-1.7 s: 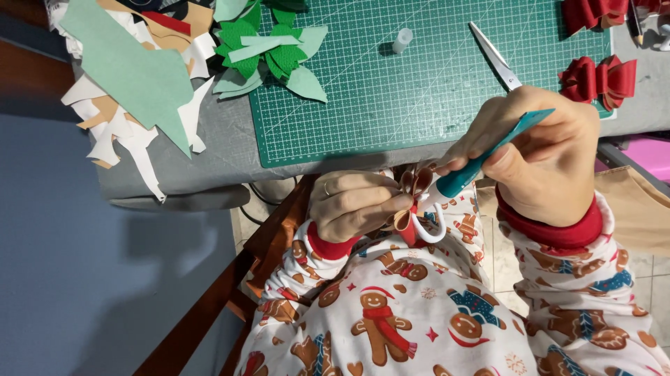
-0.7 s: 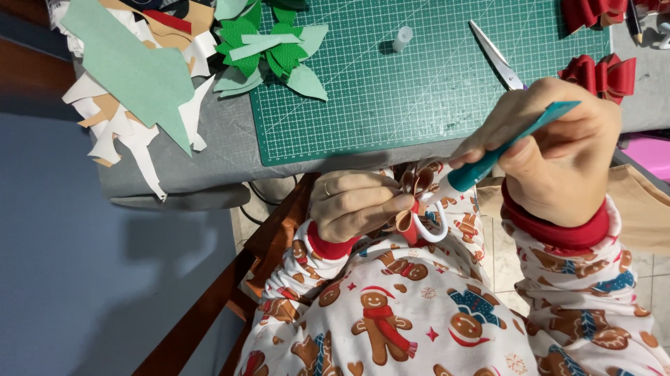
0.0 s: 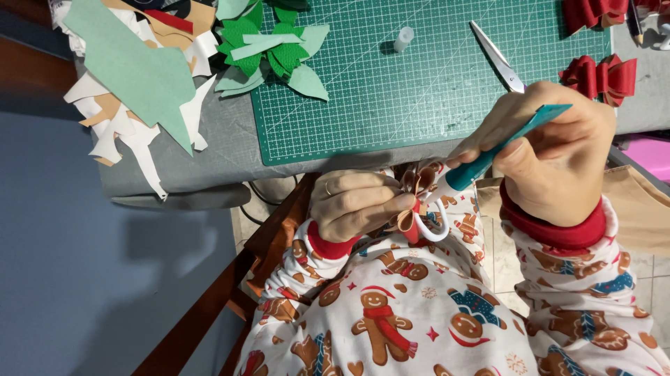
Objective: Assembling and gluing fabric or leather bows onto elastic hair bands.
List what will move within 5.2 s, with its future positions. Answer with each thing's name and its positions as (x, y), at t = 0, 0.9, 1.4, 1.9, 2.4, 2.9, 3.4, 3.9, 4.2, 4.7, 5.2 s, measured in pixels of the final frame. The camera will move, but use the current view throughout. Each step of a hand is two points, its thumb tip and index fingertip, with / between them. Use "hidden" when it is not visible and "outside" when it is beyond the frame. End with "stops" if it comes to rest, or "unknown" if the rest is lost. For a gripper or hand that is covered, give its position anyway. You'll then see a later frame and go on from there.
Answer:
teal glue tube: (497, 153) (426, 14) (414, 16) (398, 34) stops
red bow with white elastic band: (420, 206) (362, 148) (375, 160) (383, 158) (386, 158) (385, 149) (383, 147) (386, 158) (386, 162) (387, 162) (395, 164)
left hand: (414, 199)/(400, 205) (370, 159)/(362, 145) (380, 169)/(374, 154) (386, 170)/(373, 141) (393, 169)/(370, 139) (388, 163)/(389, 151) (384, 162)/(380, 139) (390, 162)/(385, 144) (391, 170)/(383, 148) (387, 172)/(382, 153) (388, 165)/(385, 152)
right hand: (505, 143)/(504, 142) outside/(458, 0) (419, 25)/(418, 14) (432, 134)/(441, 97) (406, 157)/(420, 139) (403, 155)/(434, 140) (402, 156)/(448, 158) (406, 169)/(453, 180) (406, 180)/(439, 179) (413, 157)/(435, 141) (414, 163)/(440, 143)

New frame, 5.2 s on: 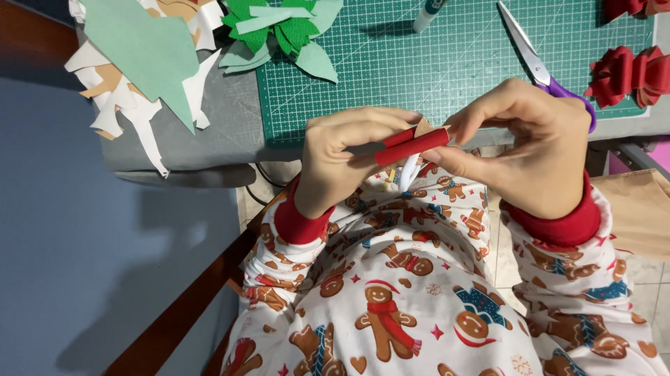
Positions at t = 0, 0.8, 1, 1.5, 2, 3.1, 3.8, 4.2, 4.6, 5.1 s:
red bow with white elastic band: (414, 149) (417, 143) (417, 142) (417, 143) (414, 142) (397, 104) (398, 104) (397, 105) (400, 107) (401, 109)
left hand: (405, 151)/(404, 136) (411, 157)/(415, 133) (411, 155)/(415, 127) (415, 158)/(417, 128) (413, 153)/(417, 138) (400, 116)/(398, 94) (399, 115)/(397, 94) (400, 118)/(397, 96) (403, 119)/(399, 100) (404, 124)/(402, 101)
right hand: (435, 149)/(465, 128) (446, 152)/(486, 129) (455, 144)/(501, 125) (510, 133)/(543, 125) (541, 144)/(521, 148) (433, 121)/(447, 91) (397, 135)/(420, 113) (409, 119)/(415, 113) (412, 121)/(417, 119) (416, 120)/(419, 117)

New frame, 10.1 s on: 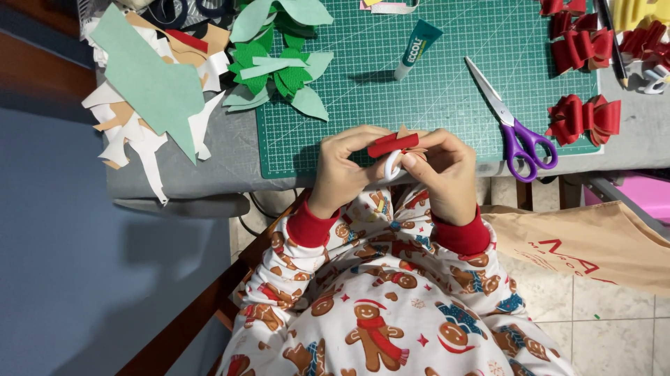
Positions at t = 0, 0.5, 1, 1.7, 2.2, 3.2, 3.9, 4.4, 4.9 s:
right hand: (407, 157)/(414, 146) (411, 157)/(415, 141) (394, 178)/(406, 160) (403, 213)/(411, 195) (419, 173)/(429, 148) (404, 167)/(408, 149) (398, 165)/(404, 149) (393, 169)/(400, 152) (394, 165)/(399, 153)

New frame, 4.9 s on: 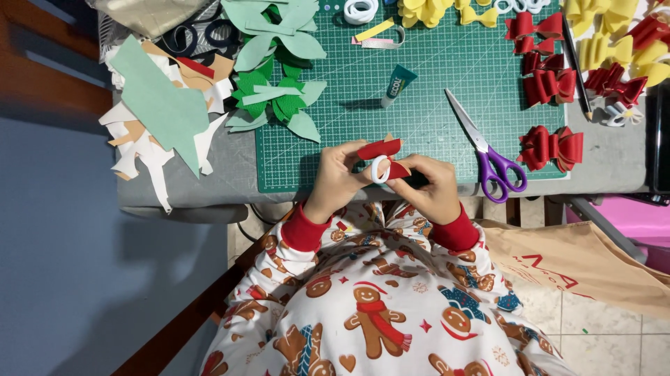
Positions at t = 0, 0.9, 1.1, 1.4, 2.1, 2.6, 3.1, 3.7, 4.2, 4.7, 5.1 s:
red bow with white elastic band: (384, 161) (386, 161) (386, 161) (387, 161) (384, 163) (382, 163) (385, 159) (390, 173) (393, 176) (405, 169) (405, 162)
left hand: (386, 166)/(385, 156) (387, 167)/(386, 157) (388, 169)/(386, 160) (388, 168)/(386, 159) (386, 169)/(385, 158) (385, 169)/(386, 156) (388, 170)/(389, 150) (396, 184)/(397, 166) (402, 184)/(399, 169) (368, 156)/(373, 130) (386, 171)/(389, 148)
right hand: (390, 179)/(395, 168) (389, 179)/(393, 169) (388, 180)/(393, 170) (388, 180)/(393, 171) (387, 181)/(392, 172) (386, 181)/(390, 172) (413, 161)/(402, 158) (437, 176)/(390, 167) (431, 186)/(397, 164) (412, 196)/(448, 152) (414, 199)/(443, 140)

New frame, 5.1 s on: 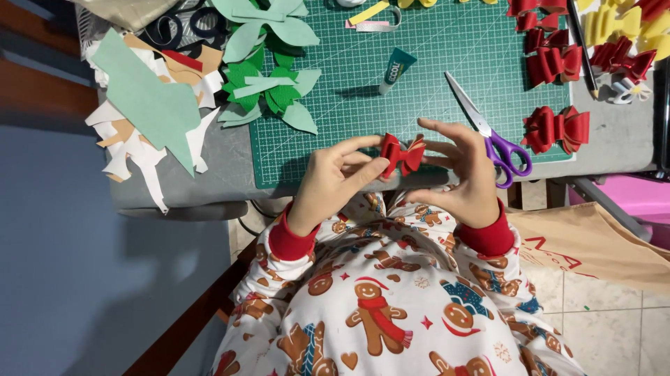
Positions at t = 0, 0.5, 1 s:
red bow with white elastic band: (401, 155) (399, 154) (575, 106)
left hand: (381, 165)/(384, 140) (391, 160)/(387, 123) (371, 171)/(370, 141)
right hand: (411, 193)/(439, 131) (413, 167)/(426, 130) (588, 121)/(614, 96)

